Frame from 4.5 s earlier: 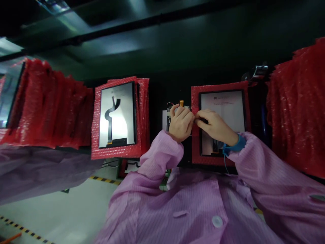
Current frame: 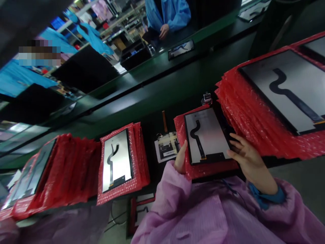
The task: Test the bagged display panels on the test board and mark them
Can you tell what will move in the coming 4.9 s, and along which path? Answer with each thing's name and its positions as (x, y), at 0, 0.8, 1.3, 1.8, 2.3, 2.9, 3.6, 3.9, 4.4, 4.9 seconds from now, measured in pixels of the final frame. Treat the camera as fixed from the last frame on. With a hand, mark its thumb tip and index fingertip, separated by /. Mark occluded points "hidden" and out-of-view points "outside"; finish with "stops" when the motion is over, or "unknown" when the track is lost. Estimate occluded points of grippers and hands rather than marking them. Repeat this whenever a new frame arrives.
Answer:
display panel with black flex cable: (207, 136) (200, 132) (198, 130) stops
red bubble wrap bag: (205, 141) (202, 133) stops
orange ribbon cable: (165, 122) (165, 122) (163, 123) (154, 119) (161, 120) (164, 121) (168, 125) (171, 127) (178, 133) (181, 135)
left hand: (188, 140)/(200, 143) (166, 140)/(168, 142) (166, 124)/(159, 118) (156, 122)/(161, 124) (161, 123)/(164, 123) (165, 124)/(168, 127) (167, 126)/(169, 128) (171, 128)/(174, 129) (177, 134)/(177, 138) (180, 135)/(180, 139)
right hand: (227, 148)/(230, 134) (217, 146)/(220, 133) (193, 145)/(188, 123) (191, 141)/(185, 123) (191, 142)/(184, 125) (185, 142)/(184, 129) (189, 132)/(188, 124) unknown

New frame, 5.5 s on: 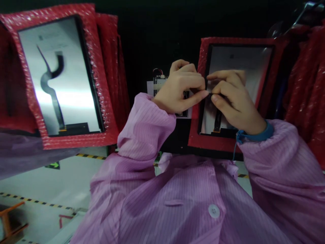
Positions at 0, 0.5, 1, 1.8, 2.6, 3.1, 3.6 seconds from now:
display panel with black flex cable: (235, 91) (235, 91) (235, 91) (235, 97) (205, 87) (189, 82) (207, 76)
orange ribbon cable: (204, 90) (204, 89) (189, 74) (189, 74) hidden hidden hidden
left hand: (208, 92)/(197, 99) (211, 83)/(197, 90) (189, 117)/(187, 103) (208, 133)/(211, 114) (193, 82)/(200, 45) (155, 80)/(168, 52) (188, 100)/(187, 85)
right hand: (211, 96)/(208, 101) (209, 96)/(208, 101) (236, 79)/(223, 73) (247, 125)/(251, 113) (224, 132)/(218, 103) (213, 121)/(214, 94) unknown

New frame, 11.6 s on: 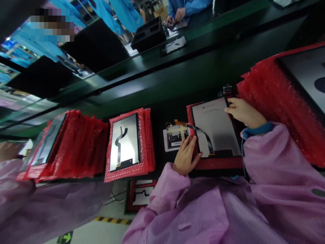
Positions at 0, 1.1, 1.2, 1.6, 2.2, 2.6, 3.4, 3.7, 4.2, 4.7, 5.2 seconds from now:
display panel with black flex cable: (215, 129) (213, 128) (213, 128) (213, 128) (213, 129) (211, 127) (123, 140) stops
red bubble wrap bag: (214, 135) (214, 135) (214, 135) (214, 135) (213, 134) (212, 130) (127, 146) (127, 145) (125, 148) stops
orange ribbon cable: (180, 123) (184, 124) (184, 124) (183, 124) (176, 111) stops
left hand: (199, 154)/(197, 137) (189, 127)/(188, 133) (188, 128)/(188, 133) (181, 123)/(184, 125) (209, 156)/(203, 138) (208, 156)/(194, 135) (113, 148)/(110, 151) (113, 155)/(111, 157) (100, 168)/(103, 171) (186, 151)/(186, 144) (283, 152)/(288, 142)
right hand: (225, 109)/(221, 106) (193, 130)/(193, 132) (192, 130)/(193, 132) (194, 124)/(194, 128) (226, 101)/(225, 103) (224, 97)/(231, 94) (223, 102)/(228, 86) (221, 99)/(223, 83) (220, 98)/(222, 86) (272, 141)/(293, 127) outside

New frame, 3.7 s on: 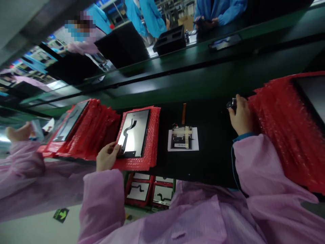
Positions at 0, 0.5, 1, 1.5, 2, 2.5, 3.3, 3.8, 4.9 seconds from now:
display panel with black flex cable: (312, 102) (312, 102) (312, 102) (312, 102) (312, 102) outside (223, 145) (219, 139) (213, 140)
red bubble wrap bag: (308, 107) (308, 107) (308, 107) (308, 107) outside outside (219, 150) (216, 145) (213, 144)
blue marker pen: (251, 137) (251, 137) (251, 137) (251, 137) (251, 137) (251, 137) (251, 137) hidden (243, 170)
left hand: (121, 145)/(118, 146) (107, 155)/(110, 157) (188, 154)/(189, 147) (285, 172)/(292, 164) (314, 172)/(305, 149) outside/(314, 170) (210, 157)/(210, 155) (204, 170)/(199, 152) (224, 184)/(223, 180)
right hand: (230, 109)/(234, 95) (229, 109)/(233, 97) (276, 160)/(299, 148) outside outside (295, 183)/(294, 182) (242, 161)/(246, 150) (240, 157)/(244, 146) (224, 170)/(225, 175)

